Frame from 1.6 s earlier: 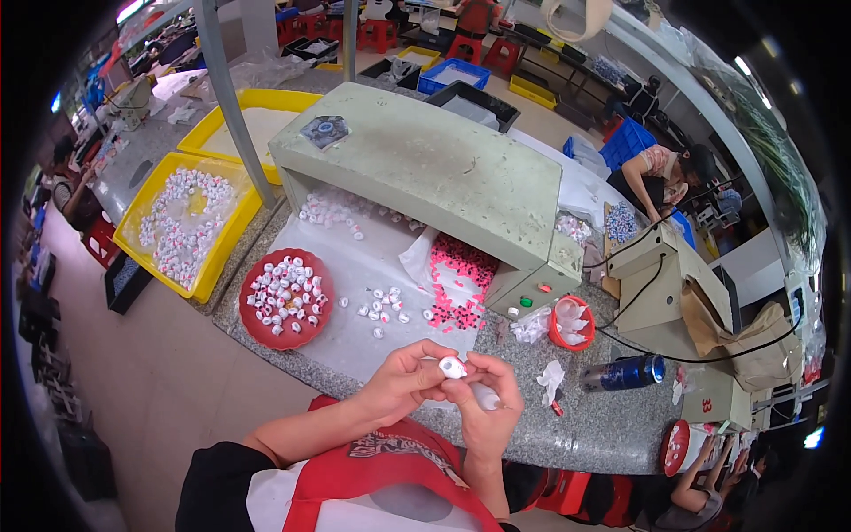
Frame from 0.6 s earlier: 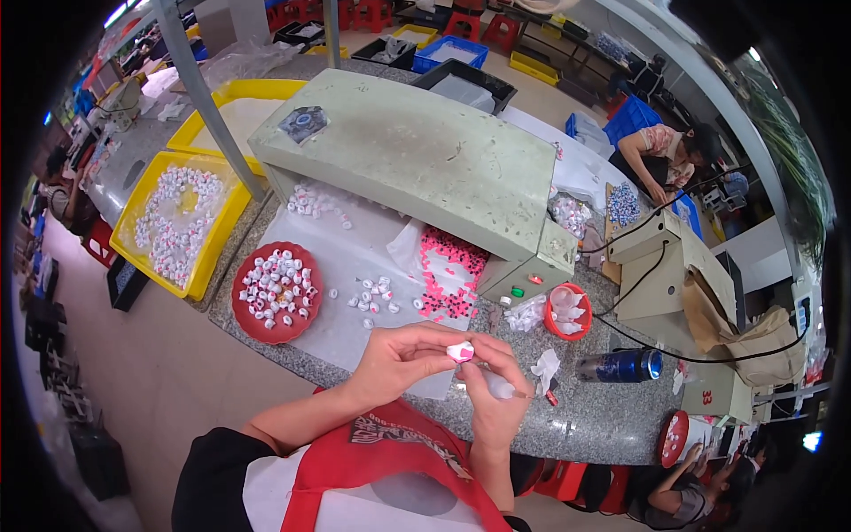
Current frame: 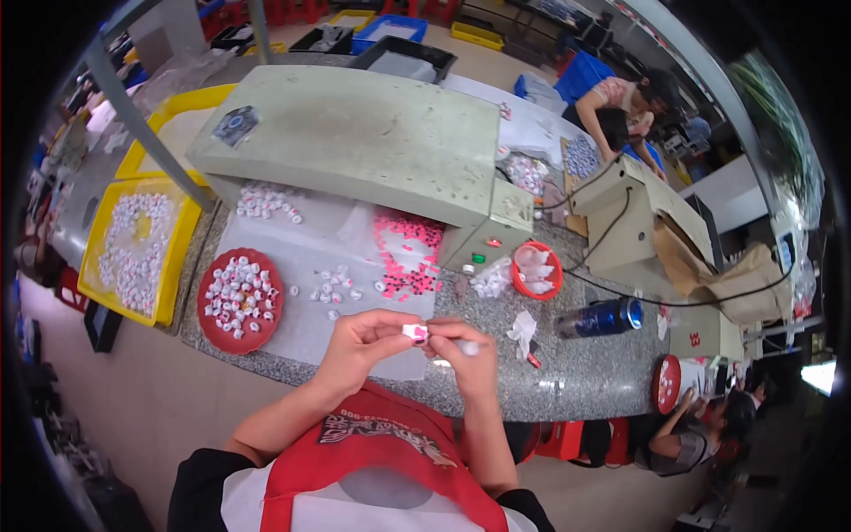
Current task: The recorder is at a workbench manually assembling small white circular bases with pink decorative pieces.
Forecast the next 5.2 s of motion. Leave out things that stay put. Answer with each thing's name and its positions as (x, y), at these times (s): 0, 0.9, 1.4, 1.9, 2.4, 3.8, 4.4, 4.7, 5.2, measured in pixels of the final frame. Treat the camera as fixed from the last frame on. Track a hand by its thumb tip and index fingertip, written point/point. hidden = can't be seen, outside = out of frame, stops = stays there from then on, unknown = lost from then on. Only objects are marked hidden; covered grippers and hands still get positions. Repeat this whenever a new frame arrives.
small glue bottle: (467, 347) (453, 377) (498, 369) (446, 367) (408, 331) (443, 387) stops
crumpled white tissue: (523, 332) (421, 333) (502, 318) (513, 319) stops
small white round base: (415, 332) (416, 341) (417, 347) (403, 357) hidden hidden hidden hidden hidden
left hand: (408, 340)/(418, 323) (406, 346)/(419, 345) (402, 337)/(417, 343) (391, 367)/(399, 346) (280, 296)/(273, 283) (380, 326)/(382, 297) (375, 326)/(377, 297) stops
right hand: (438, 336)/(436, 325) (421, 364)/(433, 348) (463, 363)/(484, 330) (404, 362)/(413, 345) (382, 336)/(392, 325) (425, 379)/(438, 365) stops

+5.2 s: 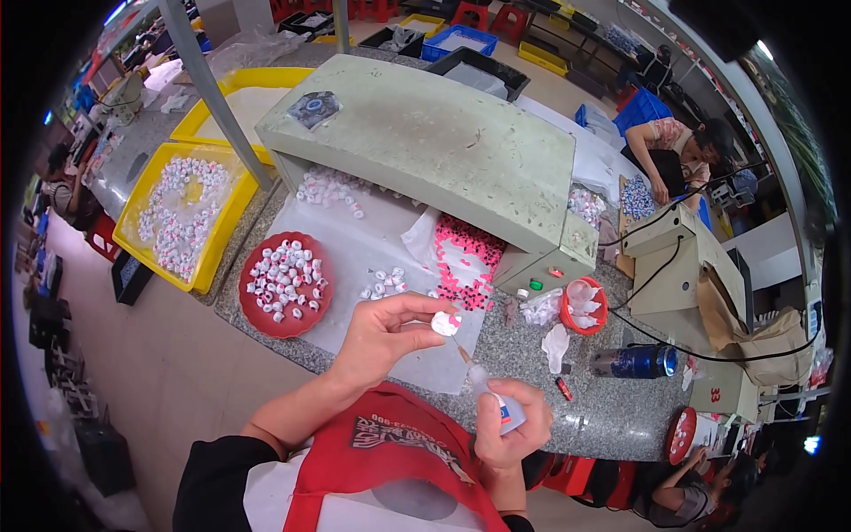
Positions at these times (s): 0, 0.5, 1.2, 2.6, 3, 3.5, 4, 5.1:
small glue bottle: (501, 407) (484, 331) (499, 360) (488, 366) (489, 352) (501, 369) (494, 375) (429, 360)
small white round base: (445, 323) (437, 316) (454, 326) (447, 334) (450, 323) (456, 342) (448, 346) (399, 347)
left hand: (438, 341)/(447, 309) (436, 334)/(439, 302) (444, 340)/(454, 311) (439, 345)/(452, 323) (442, 332)/(451, 309) (445, 354)/(450, 331) (437, 357)/(445, 332) (398, 352)/(400, 342)
right hand: (485, 393)/(498, 384) (471, 331)/(474, 325) (462, 347)/(468, 341) (455, 348)/(463, 337) (459, 336)/(471, 324) (463, 356)/(469, 340) (452, 363)/(463, 339) (405, 355)/(407, 347)

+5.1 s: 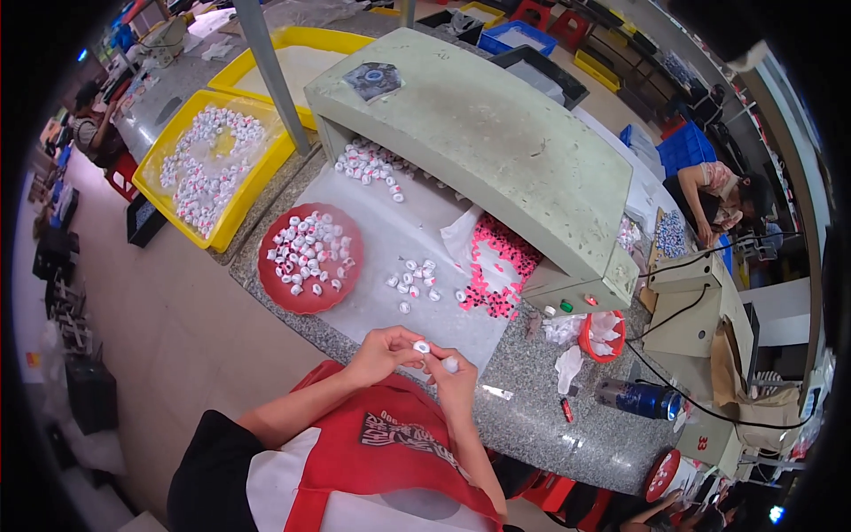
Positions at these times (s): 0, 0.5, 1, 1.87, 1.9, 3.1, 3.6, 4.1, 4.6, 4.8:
small glue bottle: (449, 364) (464, 353) (534, 406) (509, 425) (510, 425) (520, 430) (519, 359) (505, 327) (532, 386) (527, 386)
small white round base: hidden hidden (474, 329) (471, 334) (471, 334) (471, 337) (463, 325) (464, 327) (491, 346) (490, 352)
left hand: (420, 353)/(424, 342) (391, 289)/(398, 280) (469, 345)/(474, 318) (461, 348)/(471, 321) (461, 347)/(471, 320) (458, 356)/(463, 322) (453, 340)/(460, 309) (458, 340)/(464, 312) (477, 358)/(493, 336) (475, 364)/(494, 342)
right hand: (426, 356)/(429, 348) (442, 344)/(447, 338) (522, 402)/(546, 385) (497, 408)/(509, 401) (499, 408)/(510, 401) (510, 413)/(521, 406) (513, 354)/(519, 347) (495, 324)/(502, 323) (500, 362)/(507, 359) (492, 364)/(501, 358)

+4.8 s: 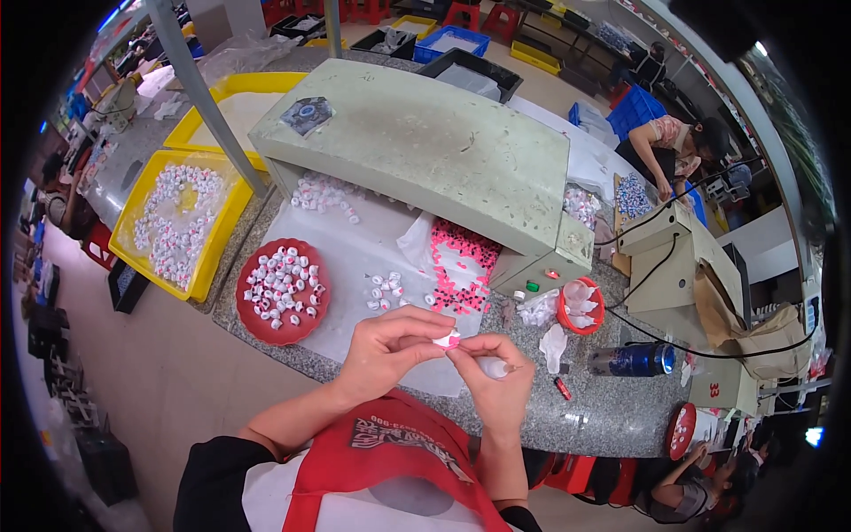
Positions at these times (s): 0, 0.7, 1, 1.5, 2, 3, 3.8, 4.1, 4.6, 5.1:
small glue bottle: (492, 366) (496, 374) (492, 374) (497, 379) (496, 364) (446, 344) (503, 412) (495, 413) (486, 411) (487, 407)
left hand: (435, 354)/(447, 328) (443, 351)/(456, 328) (442, 345)/(455, 322) (437, 364)/(447, 333) (444, 352)/(451, 332) (374, 286)/(374, 278) (433, 338)/(440, 309) (434, 342)/(436, 309) stops
right hand: (453, 351)/(461, 344) (458, 352)/(466, 345) (458, 351)/(466, 342) (453, 363)/(468, 347) (453, 351)/(462, 337) (419, 335)/(428, 328) (493, 405)/(508, 387) (480, 399)/(495, 389) (469, 394)/(484, 386) (472, 388)/(486, 383)

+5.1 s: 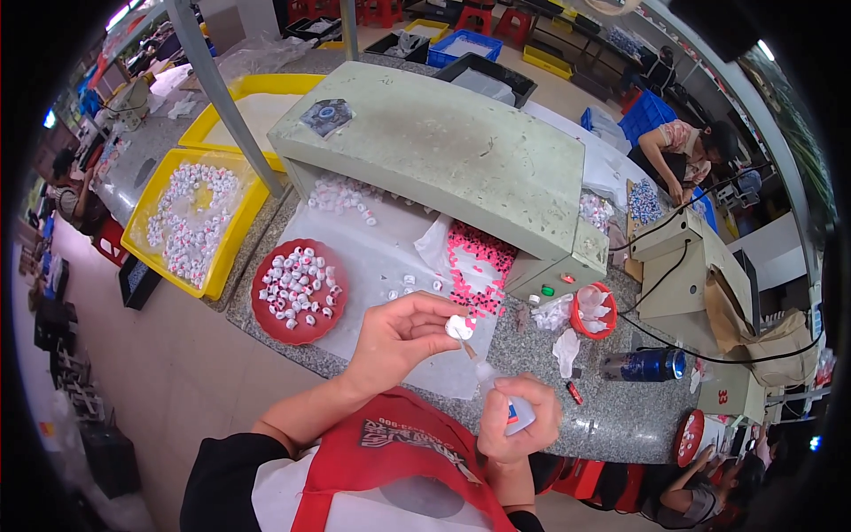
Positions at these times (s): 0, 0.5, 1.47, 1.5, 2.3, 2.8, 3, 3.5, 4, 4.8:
small glue bottle: (509, 406) (516, 411) (487, 318) (487, 318) (524, 378) (501, 374) (497, 379) (501, 383) (498, 370) (502, 378)
small white round base: (460, 326) (457, 328) (452, 336) (446, 336) (449, 335) (455, 349) (455, 354) (459, 355) (456, 342) (461, 358)
pink decorative piece: hidden hidden hidden hidden (479, 369) (453, 357) (460, 359) (465, 358) (462, 346) (461, 354)
left hand: (451, 342)/(456, 309) (447, 344)/(453, 310) (446, 351)/(452, 328) (440, 350)/(447, 328) (444, 349)/(452, 319) (439, 359)/(453, 336) (438, 366)/(457, 337) (450, 365)/(461, 344) (450, 350)/(460, 334) (457, 369)/(462, 347)
right hand: (494, 388)/(509, 382) (499, 391)/(514, 384) (482, 321)/(488, 316) (482, 318)/(489, 313) (478, 377)/(480, 359) (456, 365)/(469, 361) (452, 366)/(471, 364) (462, 369)/(472, 358) (457, 353)/(466, 343) (459, 369)/(473, 355)

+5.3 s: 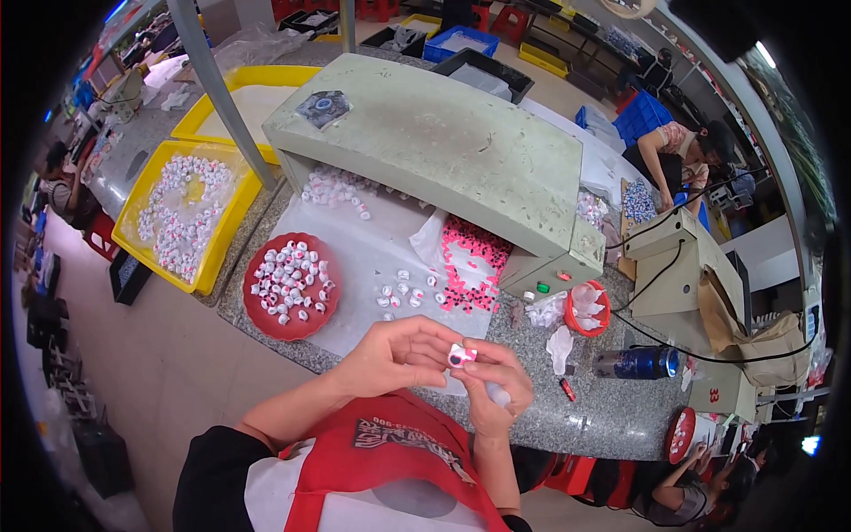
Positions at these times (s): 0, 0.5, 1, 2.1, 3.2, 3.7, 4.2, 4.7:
small glue bottle: (497, 392) (495, 385) (431, 362) (525, 397) (503, 404) (506, 404) (533, 347) (487, 312)
small white round base: (461, 355) (454, 354) (381, 335) hidden hidden hidden hidden hidden
small white round base: hidden hidden hidden (458, 315) (448, 318) (446, 321) (424, 309) (430, 322)
pink decorative piece: (459, 360) (459, 360) (385, 336) hidden hidden hidden hidden hidden
left hand: (441, 368)/(453, 343) (441, 367)/(455, 339) (379, 342)/(382, 332) (456, 334)/(456, 296) (444, 337)/(446, 305) (440, 337)/(445, 308) (422, 328)/(424, 296) (428, 338)/(429, 310)
right hand: (452, 369)/(464, 359) (456, 370)/(466, 343) (408, 355)/(408, 352) (516, 389)/(543, 369) (488, 394)/(499, 383) (489, 392)/(504, 382) (529, 348)/(534, 333) (482, 312)/(493, 308)

